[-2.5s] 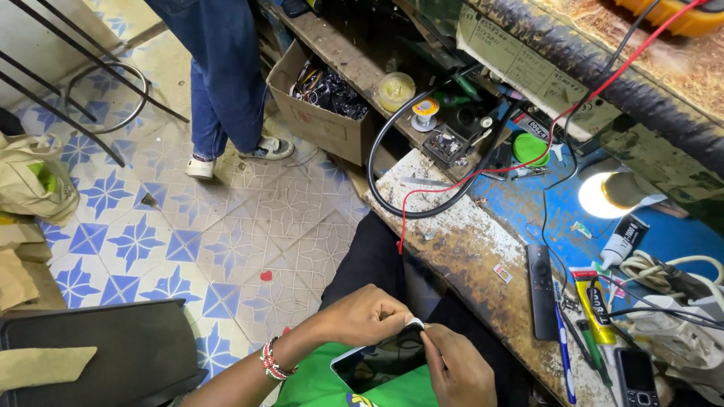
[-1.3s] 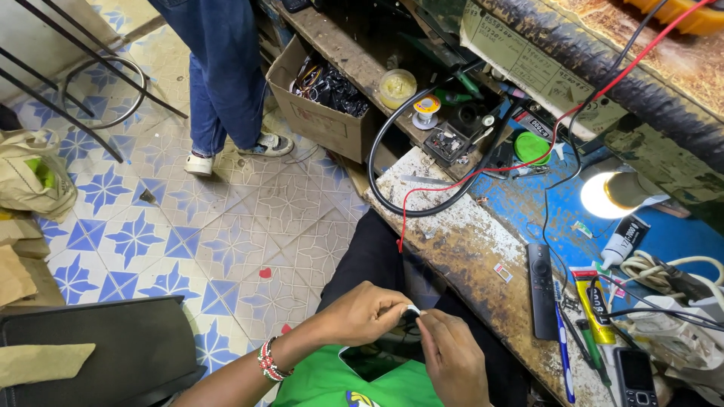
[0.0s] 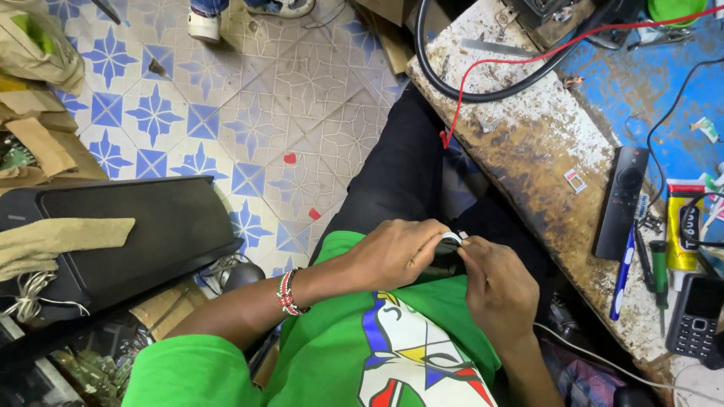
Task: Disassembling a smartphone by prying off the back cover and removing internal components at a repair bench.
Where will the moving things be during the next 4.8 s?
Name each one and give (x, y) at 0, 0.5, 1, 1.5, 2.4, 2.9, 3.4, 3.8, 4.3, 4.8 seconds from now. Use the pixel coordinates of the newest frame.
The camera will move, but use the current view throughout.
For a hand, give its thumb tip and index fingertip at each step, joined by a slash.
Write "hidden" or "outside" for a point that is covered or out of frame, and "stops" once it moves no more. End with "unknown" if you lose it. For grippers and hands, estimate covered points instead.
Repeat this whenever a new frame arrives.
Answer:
black smartphone: (441, 258) (445, 263) (439, 264) (437, 262) (468, 188) (467, 187) (483, 198) (507, 211) (511, 224) (508, 223)
small thin metal pry blade: hidden hidden hidden (520, 253) hidden hidden (539, 244) hidden hidden hidden
left hand: (437, 241)/(446, 237) (445, 242)/(455, 243) (430, 241)/(391, 245) (437, 234)/(392, 234) (502, 206)/(478, 159) (511, 222)/(471, 179) (513, 248)/(474, 186) (519, 259)/(486, 184) (510, 258)/(488, 184) (499, 249)/(485, 185)
right hand: (466, 256)/(462, 248) (471, 253)/(469, 251) (486, 257)/(485, 254) (529, 257)/(524, 242) (509, 271)/(500, 244) (513, 257)/(505, 240) (546, 245)/(529, 224) (549, 232)/(543, 216) (574, 233)/(565, 212) (572, 229)/(559, 206)

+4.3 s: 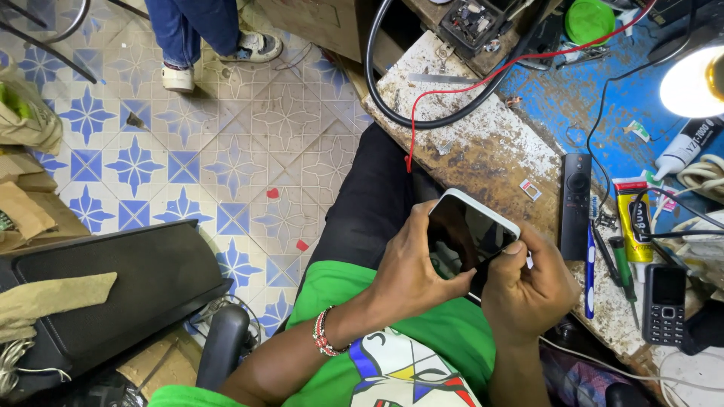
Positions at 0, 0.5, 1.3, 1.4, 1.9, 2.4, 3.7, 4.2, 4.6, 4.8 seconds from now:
black smartphone: (468, 240) (465, 239) (429, 278) (428, 272) (466, 233) (429, 219) (396, 209) (396, 210) (398, 224) (397, 225)
left hand: (473, 272)/(443, 204) (462, 264)/(441, 206) (456, 245)/(451, 232) (451, 234)/(449, 222) (422, 222)/(426, 192) (459, 245)/(440, 198) (431, 235)/(439, 223) (434, 233)/(440, 221) (448, 240)/(450, 223) (447, 240)/(448, 222)
right hand: (522, 243)/(515, 223) (517, 240)/(507, 219) (518, 246)/(515, 223) (516, 248)/(506, 231) (513, 266)/(507, 259) (510, 247)/(497, 228) (480, 285)/(486, 276) (476, 281)/(484, 271) (473, 258)/(479, 257) (466, 256)/(471, 254)

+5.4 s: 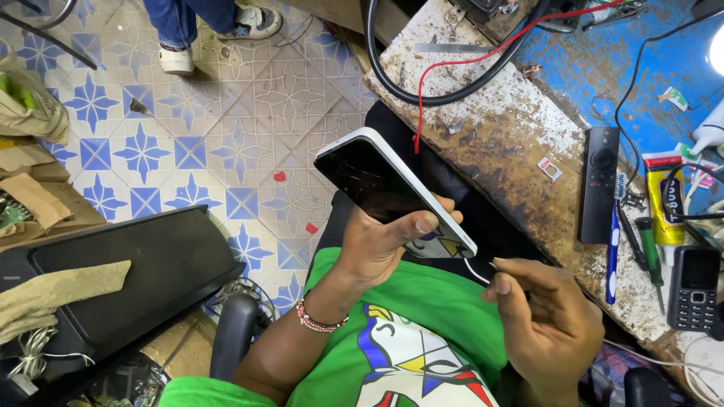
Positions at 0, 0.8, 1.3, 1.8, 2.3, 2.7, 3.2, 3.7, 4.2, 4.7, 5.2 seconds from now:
black smartphone: (395, 193) (392, 201) (391, 201) (413, 189) (425, 186) (428, 191) (430, 193) (424, 196) (419, 200) (428, 205) (421, 205)
white phone back cover: hidden hidden hidden hidden (439, 181) (442, 186) (440, 190) (444, 189) (469, 190) (503, 197) (557, 171)
small thin metal pry blade: (493, 266) (482, 250) (471, 250) hidden hidden hidden hidden hidden hidden hidden hidden
left hand: (433, 220)/(443, 205) (440, 225)/(443, 210) (437, 228)/(444, 209) (450, 208)/(410, 143) (465, 226)/(427, 143) (466, 236)/(433, 164) (462, 241)/(429, 184) (453, 236)/(433, 163) (437, 230)/(452, 206) (411, 190)/(447, 188) (375, 164)/(479, 170)
right hand: (503, 275)/(505, 264) (484, 261)/(493, 257) (480, 259)/(477, 258) (477, 261)/(465, 238) (473, 260)/(469, 235) (485, 263)/(475, 238) (486, 265)/(476, 240) (482, 267)/(475, 238) (495, 258)/(484, 243) (516, 263)/(490, 266) (566, 235)/(543, 242)

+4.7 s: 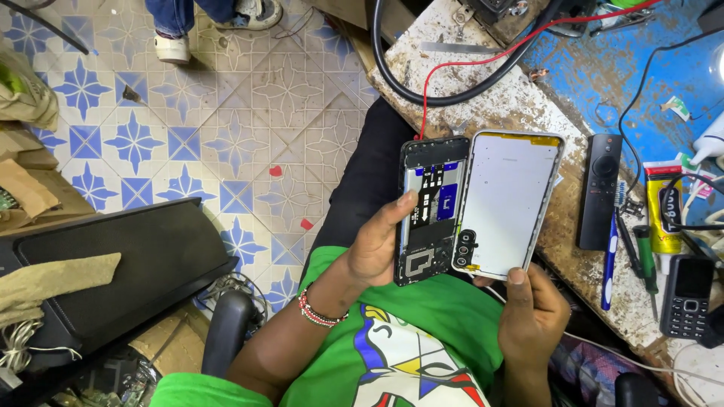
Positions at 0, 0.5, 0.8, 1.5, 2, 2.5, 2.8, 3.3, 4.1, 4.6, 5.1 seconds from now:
black smartphone: (431, 210) (425, 211) (425, 212) (423, 209) (417, 208) (483, 287) (480, 279) (475, 272) (452, 220) (444, 210) (437, 193)
white phone back cover: (507, 205) (562, 180) (544, 174) (535, 166) stops
left hand: (415, 194)/(451, 194) (380, 167)/(485, 177) (376, 163)/(491, 186) (372, 157)/(489, 179) (364, 180)/(461, 163) (415, 215)/(494, 302) (456, 225)/(525, 281) (457, 247)/(507, 290) (408, 168)/(503, 207) (411, 167)/(496, 194) (412, 158)/(486, 174)
right hand: (517, 271)/(491, 273) (567, 245)/(543, 250) (554, 229)/(525, 236) (526, 256)/(511, 245) (440, 282)/(425, 289) (566, 268)/(554, 256) (570, 240)/(540, 233) (552, 229)/(561, 203) (523, 256)/(513, 248) (514, 259)/(499, 254) (656, 271)/(661, 256)

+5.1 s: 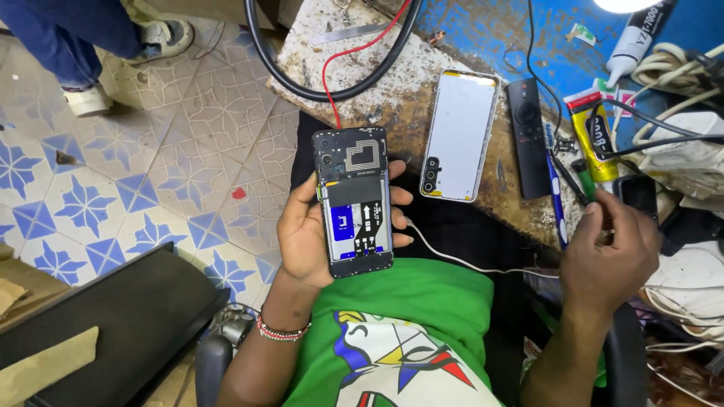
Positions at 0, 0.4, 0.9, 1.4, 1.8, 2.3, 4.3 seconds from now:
black smartphone: (354, 201) (364, 212) (418, 266) (467, 317) (464, 312) (451, 306) (404, 287)
left hand: (316, 174)/(399, 166) (319, 184)/(415, 181) (385, 363)/(462, 382) (395, 327)/(399, 291) (401, 331)/(396, 289) (384, 297)/(415, 271) (362, 223)/(436, 274)
right hand: (597, 208)/(598, 193) (586, 199)/(604, 186) (581, 203)/(591, 186) (585, 200)/(597, 191) (585, 201)/(596, 190) (584, 201)/(594, 191) (648, 265)/(642, 254)

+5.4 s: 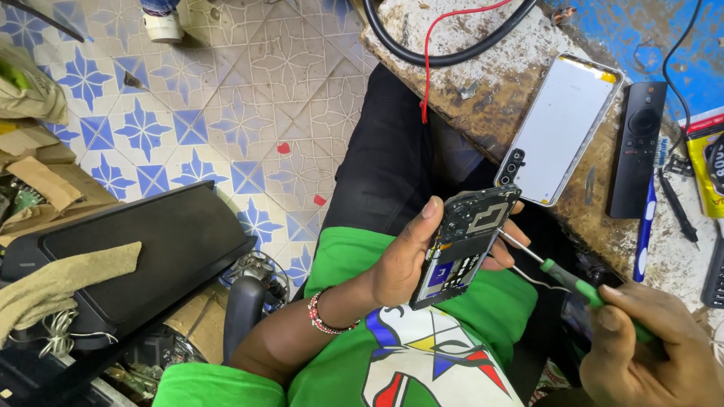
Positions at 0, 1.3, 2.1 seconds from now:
black smartphone: (464, 246) (494, 201) (477, 187)
green-handled screwdriver: (583, 291) (568, 236) (571, 213)
left hand: (435, 199)/(516, 209) (482, 172)/(525, 176) (467, 129)/(524, 152)
right hand: (607, 308)/(612, 285) (577, 243)/(593, 256) (611, 226)/(602, 218)

